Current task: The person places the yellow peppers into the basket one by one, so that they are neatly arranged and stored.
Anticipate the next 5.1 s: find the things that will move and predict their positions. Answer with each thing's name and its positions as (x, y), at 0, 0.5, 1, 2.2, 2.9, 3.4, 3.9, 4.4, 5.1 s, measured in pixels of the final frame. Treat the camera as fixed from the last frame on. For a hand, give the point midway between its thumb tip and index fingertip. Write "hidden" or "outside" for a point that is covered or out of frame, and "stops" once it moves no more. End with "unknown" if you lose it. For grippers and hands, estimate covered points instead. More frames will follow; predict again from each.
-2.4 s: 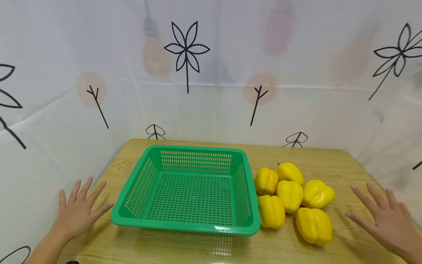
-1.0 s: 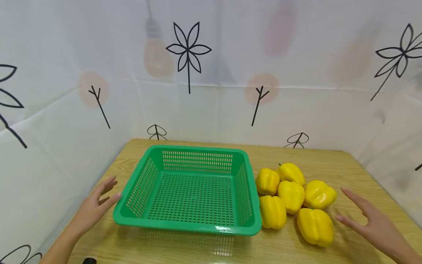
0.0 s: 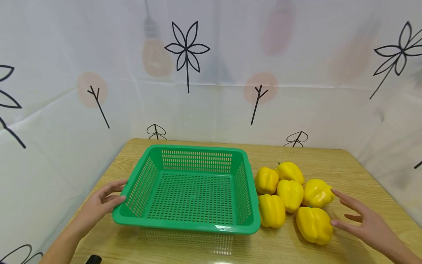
yellow bell pepper: (315, 225) (315, 225) (315, 225) (313, 225) (314, 218) (311, 211) (303, 198) (296, 188) (279, 179)
right hand: (337, 204) (332, 208) (327, 212) (315, 218) (321, 211) (316, 203) (310, 191) (303, 182) (286, 173)

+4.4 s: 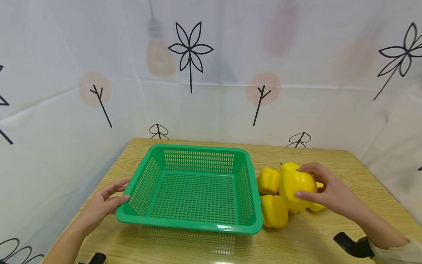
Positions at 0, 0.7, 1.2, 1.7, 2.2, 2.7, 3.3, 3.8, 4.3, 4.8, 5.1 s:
yellow bell pepper: (298, 189) (281, 180) (270, 175) (259, 170) (248, 166) (237, 161) (222, 157) (209, 157) (199, 158) (185, 159) (179, 162)
right hand: (305, 183) (288, 174) (276, 168) (265, 164) (254, 160) (243, 156) (227, 152) (213, 152) (201, 153) (187, 155) (181, 158)

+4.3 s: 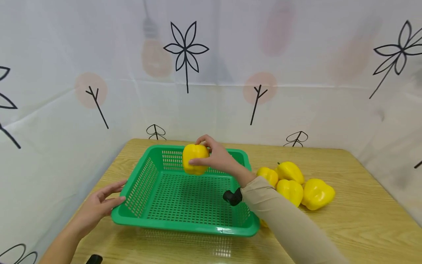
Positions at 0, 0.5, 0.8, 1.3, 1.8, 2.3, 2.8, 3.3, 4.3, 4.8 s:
yellow bell pepper: (196, 159) (181, 160) (176, 163) (175, 177) (174, 177) (168, 175) stops
right hand: (198, 154) (184, 156) (178, 159) (175, 172) (180, 174) (177, 173) (178, 168) (176, 161) (202, 155) (223, 153)

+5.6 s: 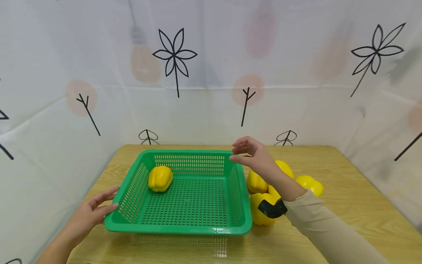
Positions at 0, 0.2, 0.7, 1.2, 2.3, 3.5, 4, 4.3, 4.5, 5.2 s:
right hand: (238, 152) (243, 153) (258, 155) (274, 159) (292, 177) (309, 189) (310, 190) (310, 189) (310, 189) (317, 181)

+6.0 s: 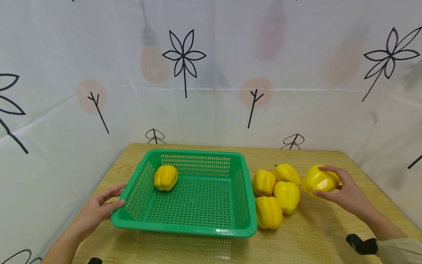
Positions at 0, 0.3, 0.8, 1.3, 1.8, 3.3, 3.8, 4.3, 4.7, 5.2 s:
yellow bell pepper: (320, 181) (317, 177) (310, 173) (299, 171) (290, 166) (251, 159) (240, 159) (229, 159) (219, 157) (207, 158)
right hand: (325, 180) (321, 178) (313, 174) (302, 173) (292, 169) (255, 161) (243, 161) (232, 160) (222, 158) (209, 159)

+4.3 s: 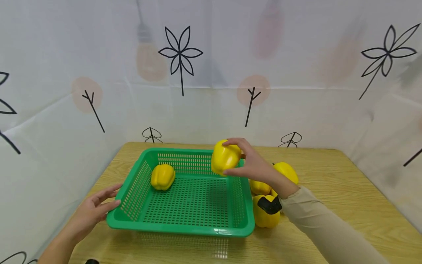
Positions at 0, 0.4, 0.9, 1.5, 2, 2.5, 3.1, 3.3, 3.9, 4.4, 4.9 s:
yellow bell pepper: (226, 158) (216, 156) (204, 157) (191, 160) (184, 170) (184, 180) stops
right hand: (229, 159) (219, 157) (206, 158) (193, 161) (185, 170) (186, 182) (187, 179) (188, 176) (183, 172) (189, 171) (206, 169)

